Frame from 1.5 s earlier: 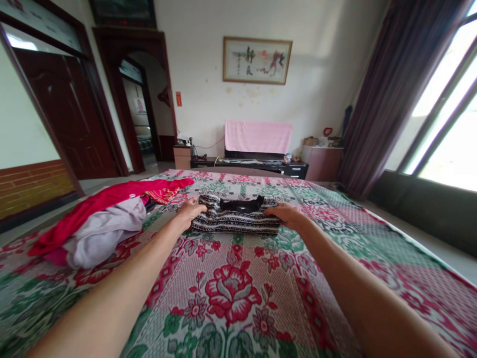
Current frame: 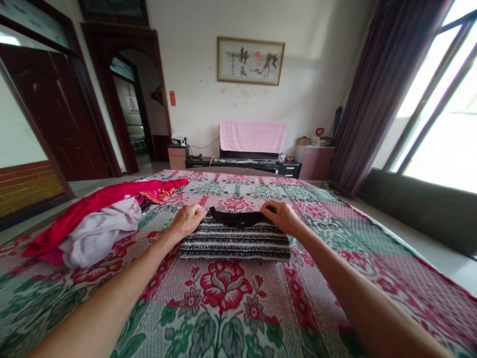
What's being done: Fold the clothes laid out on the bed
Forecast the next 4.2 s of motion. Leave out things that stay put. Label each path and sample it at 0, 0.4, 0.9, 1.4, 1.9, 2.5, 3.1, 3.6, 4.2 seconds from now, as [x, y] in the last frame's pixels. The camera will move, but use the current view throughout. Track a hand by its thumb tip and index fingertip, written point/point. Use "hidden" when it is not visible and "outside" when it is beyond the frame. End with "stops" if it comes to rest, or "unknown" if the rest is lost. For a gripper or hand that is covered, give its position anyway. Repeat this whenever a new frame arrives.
black and white striped sweater: [236, 236] [235, 240] [235, 240] [236, 240] [245, 236] [326, 238] [348, 235] [359, 242] [358, 235]
left hand: [205, 212]/[205, 216] [207, 218]/[205, 220] [207, 221]/[203, 224] [199, 224]/[199, 227] [215, 211]/[211, 213] [299, 215]/[294, 217] [321, 214]/[316, 216] [341, 234]/[336, 229] [242, 234]/[243, 229]
right hand: [262, 210]/[261, 215] [260, 218]/[260, 221] [264, 225]/[266, 229] [268, 225]/[270, 232] [286, 219]/[288, 225] [367, 222]/[369, 224] [387, 221]/[384, 222] [346, 224]/[341, 224] [321, 223]/[310, 214]

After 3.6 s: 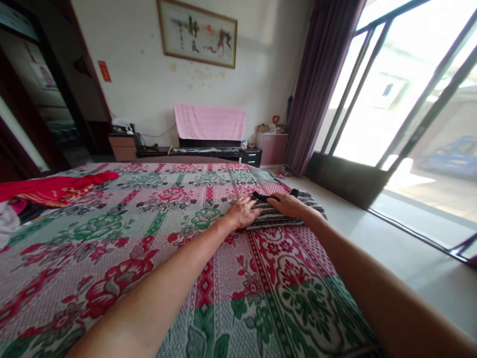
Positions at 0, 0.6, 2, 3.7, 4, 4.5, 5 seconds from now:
red printed T-shirt: [34, 190] [34, 190] hidden [23, 242] [43, 237] [126, 222] [118, 227]
left hand: [261, 209]/[260, 205] [169, 225]/[174, 219] unknown
right hand: [268, 199]/[268, 199] [241, 202]/[234, 194] [179, 210]/[176, 210] [124, 241]/[122, 243] [152, 207]/[150, 211] [213, 184]/[218, 186] [199, 196]/[202, 190]

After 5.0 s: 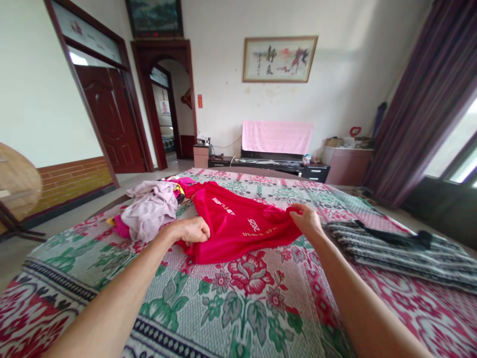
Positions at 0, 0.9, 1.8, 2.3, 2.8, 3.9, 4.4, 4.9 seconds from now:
red printed T-shirt: [235, 225] [232, 219] [251, 221] [245, 224] [245, 223] [256, 242] [251, 236] [251, 205]
left hand: [201, 241]/[202, 244] [199, 206]/[201, 205] [209, 213]/[212, 217] [206, 221]/[213, 215] [196, 206]/[198, 208] [215, 209]/[214, 209] [215, 198]/[215, 196] [216, 201]/[216, 194]

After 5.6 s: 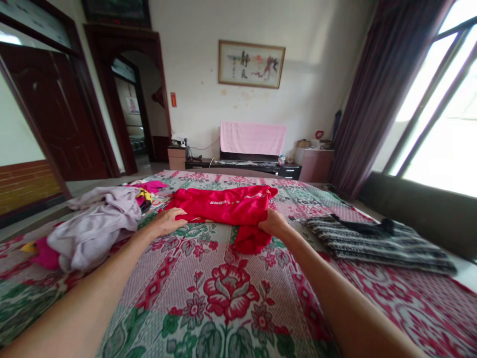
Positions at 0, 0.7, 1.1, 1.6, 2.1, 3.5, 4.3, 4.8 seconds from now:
red printed T-shirt: [227, 209] [231, 212] [222, 211] [221, 212] [217, 211] [217, 215] stops
left hand: [185, 221]/[188, 215] [173, 224]/[176, 221] [166, 213]/[159, 218] [155, 211]/[153, 213] [169, 209]/[167, 211] [164, 230]/[166, 219] [190, 240]/[194, 229] [189, 239]/[193, 228]
right hand: [261, 223]/[263, 218] [295, 226]/[290, 225] [247, 227]/[241, 225] [235, 231]/[232, 234] [228, 234]/[222, 234] [225, 239]/[225, 244] [257, 226]/[263, 226] unknown

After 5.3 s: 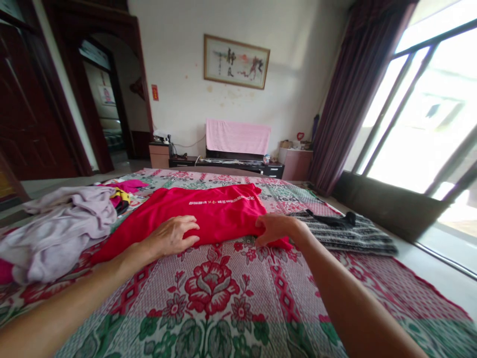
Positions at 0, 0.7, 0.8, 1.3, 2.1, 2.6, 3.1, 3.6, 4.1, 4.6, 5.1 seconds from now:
red printed T-shirt: [198, 214] [194, 218] [193, 219] [193, 219] [191, 219] [189, 219] [188, 219] [192, 221] stops
left hand: [197, 238]/[200, 231] [233, 236]/[239, 228] [233, 237]/[240, 227] [240, 242]/[249, 225] [234, 236]/[238, 217] [243, 241]/[253, 227] [238, 233]/[239, 239] [235, 235]/[242, 228] [236, 235]/[236, 238] stops
right hand: [261, 241]/[259, 231] [273, 219]/[270, 224] [274, 218]/[272, 223] [270, 211]/[267, 215] [244, 221]/[235, 219] [250, 209]/[246, 206] [258, 215]/[254, 213] [257, 213]/[255, 219] [282, 211]/[279, 210] [262, 215]/[264, 218] [274, 206]/[271, 205]

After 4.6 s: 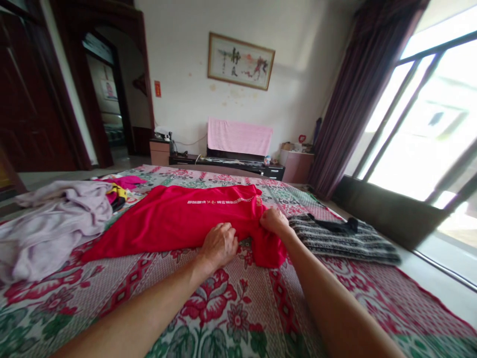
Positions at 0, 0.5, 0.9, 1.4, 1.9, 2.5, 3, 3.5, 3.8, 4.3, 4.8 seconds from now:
black and white striped sweater: [341, 240] [341, 240] [341, 240] [341, 240] [341, 240] [341, 240] [343, 236] [352, 239] [343, 234] [348, 214] [347, 230]
red printed T-shirt: [190, 219] [191, 218] [178, 215] stops
left hand: [235, 236]/[235, 240] [235, 236]/[235, 240] [236, 236]/[235, 239] [236, 236]/[236, 239] [236, 236]/[237, 238] [236, 236]/[236, 238] [236, 236]/[239, 235] [306, 246]/[307, 230] [313, 253]/[311, 234] [319, 245]/[317, 227] [320, 245]/[318, 227]
right hand: [263, 218]/[264, 220] [276, 208]/[272, 208] [287, 226]/[286, 219] [301, 242]/[300, 225] [304, 241]/[299, 222] [305, 233]/[306, 221] [346, 239]/[370, 236] unknown

